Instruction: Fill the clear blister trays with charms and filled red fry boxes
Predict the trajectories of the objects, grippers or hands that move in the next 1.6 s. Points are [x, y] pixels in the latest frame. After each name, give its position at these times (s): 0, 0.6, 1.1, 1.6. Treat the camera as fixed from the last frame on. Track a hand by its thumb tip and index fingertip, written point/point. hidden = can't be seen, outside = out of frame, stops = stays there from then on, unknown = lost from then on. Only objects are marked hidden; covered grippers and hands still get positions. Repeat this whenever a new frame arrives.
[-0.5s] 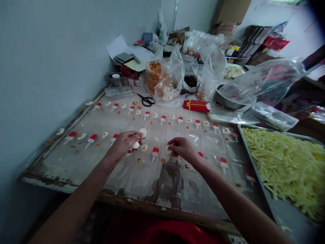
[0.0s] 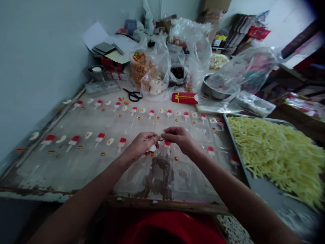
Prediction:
handful of white fried-egg charms: [154, 146] [168, 140] [196, 135] [205, 137]
left hand: [161, 137]/[161, 141] [180, 131]/[172, 136] [208, 127]/[196, 131] [213, 129]/[202, 132]
right hand: [164, 134]/[163, 134] [185, 150]/[178, 148] [210, 140]/[210, 141] [215, 143]/[214, 146]

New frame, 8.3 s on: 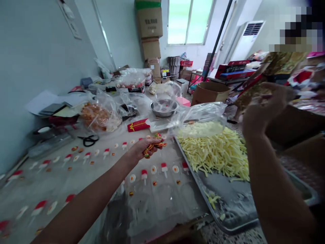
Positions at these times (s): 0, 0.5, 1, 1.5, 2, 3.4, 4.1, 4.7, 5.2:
handful of orange multicolored food charms: [154, 146] [147, 175] [144, 163] [145, 149] [136, 151] [105, 161] [89, 164] [42, 191] [46, 182]
left hand: [163, 140]/[164, 141] [156, 171]/[157, 174] [155, 159]/[154, 162] [154, 147]/[152, 148] [144, 146]/[144, 148] [109, 153]/[111, 152] [95, 155]/[96, 152] [52, 180]/[50, 180] [51, 167]/[46, 171]
right hand: [253, 99]/[252, 90] [159, 166]/[158, 167] [170, 137]/[168, 137] [153, 141]/[155, 143] [153, 140]/[154, 141] [111, 151]/[117, 150] [98, 150]/[102, 153] [99, 160]/[101, 160] [70, 160]/[76, 158]

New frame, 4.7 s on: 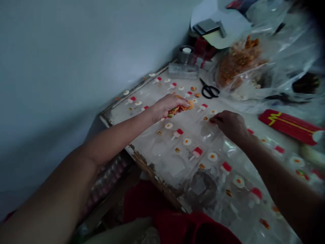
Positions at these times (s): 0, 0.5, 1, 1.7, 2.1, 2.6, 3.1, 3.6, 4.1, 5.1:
handful of orange multicolored food charms: [179, 108] [183, 103] [165, 99] [154, 86] [155, 86] [154, 84] [150, 84] [143, 83] [144, 83] [118, 87]
left hand: [189, 105]/[189, 105] [194, 93]/[191, 93] [173, 90]/[171, 89] [156, 72]/[157, 75] [155, 74]/[157, 75] [153, 74]/[152, 75] [147, 75]/[146, 75] [141, 75]/[140, 74] [142, 76]/[141, 75] [113, 72]/[117, 78]
right hand: [214, 119]/[212, 119] [207, 99]/[207, 100] [195, 107]/[190, 109] [186, 91]/[184, 93] [182, 95]/[179, 93] [167, 87]/[168, 89] [160, 85]/[164, 87] [166, 87]/[165, 89] [163, 85]/[164, 86] [153, 70]/[156, 71]

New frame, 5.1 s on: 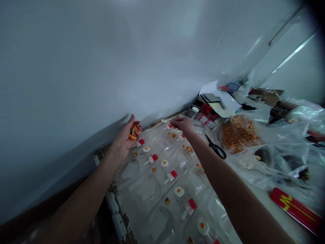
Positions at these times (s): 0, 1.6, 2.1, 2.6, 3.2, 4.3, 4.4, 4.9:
handful of orange multicolored food charms: [135, 131] [124, 149] [130, 146] [134, 150] [132, 172] [133, 182] [130, 181] [105, 163]
left hand: [135, 117]/[137, 123] [129, 139]/[128, 138] [135, 134]/[134, 135] [128, 138]/[134, 141] [132, 155]/[135, 159] [140, 177]/[143, 175] [138, 178]/[140, 178] [117, 151]/[117, 151]
right hand: [170, 121]/[172, 122] [176, 137]/[174, 138] [175, 136]/[174, 136] [133, 164]/[127, 159] [143, 160]/[142, 162] [142, 176]/[143, 174] [142, 177]/[142, 175] [129, 140]/[131, 141]

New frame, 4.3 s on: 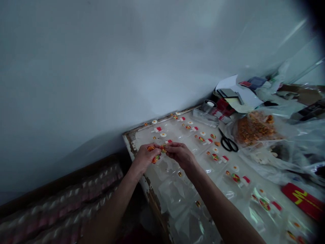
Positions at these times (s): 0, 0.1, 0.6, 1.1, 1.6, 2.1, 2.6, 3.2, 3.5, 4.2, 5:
handful of orange multicolored food charms: [155, 153] [153, 153] [135, 138] [130, 137] [144, 139] [140, 140] [152, 144] [161, 147] [168, 149] [173, 158] [201, 177]
left hand: [161, 150]/[163, 150] [159, 151]/[160, 151] [144, 130]/[142, 132] [131, 130]/[132, 129] [155, 141]/[150, 134] [148, 142]/[146, 134] [162, 146]/[155, 138] [168, 152]/[165, 142] [180, 156]/[174, 146] [183, 165]/[178, 156] [214, 186]/[208, 178]
right hand: [163, 147]/[163, 148] [163, 148]/[162, 149] [150, 125]/[152, 126] [152, 128]/[150, 129] [150, 135]/[152, 138] [160, 140]/[160, 141] [162, 139]/[161, 143] [178, 163]/[171, 157] [179, 153]/[179, 151] [189, 176]/[184, 177] [225, 190]/[217, 188]

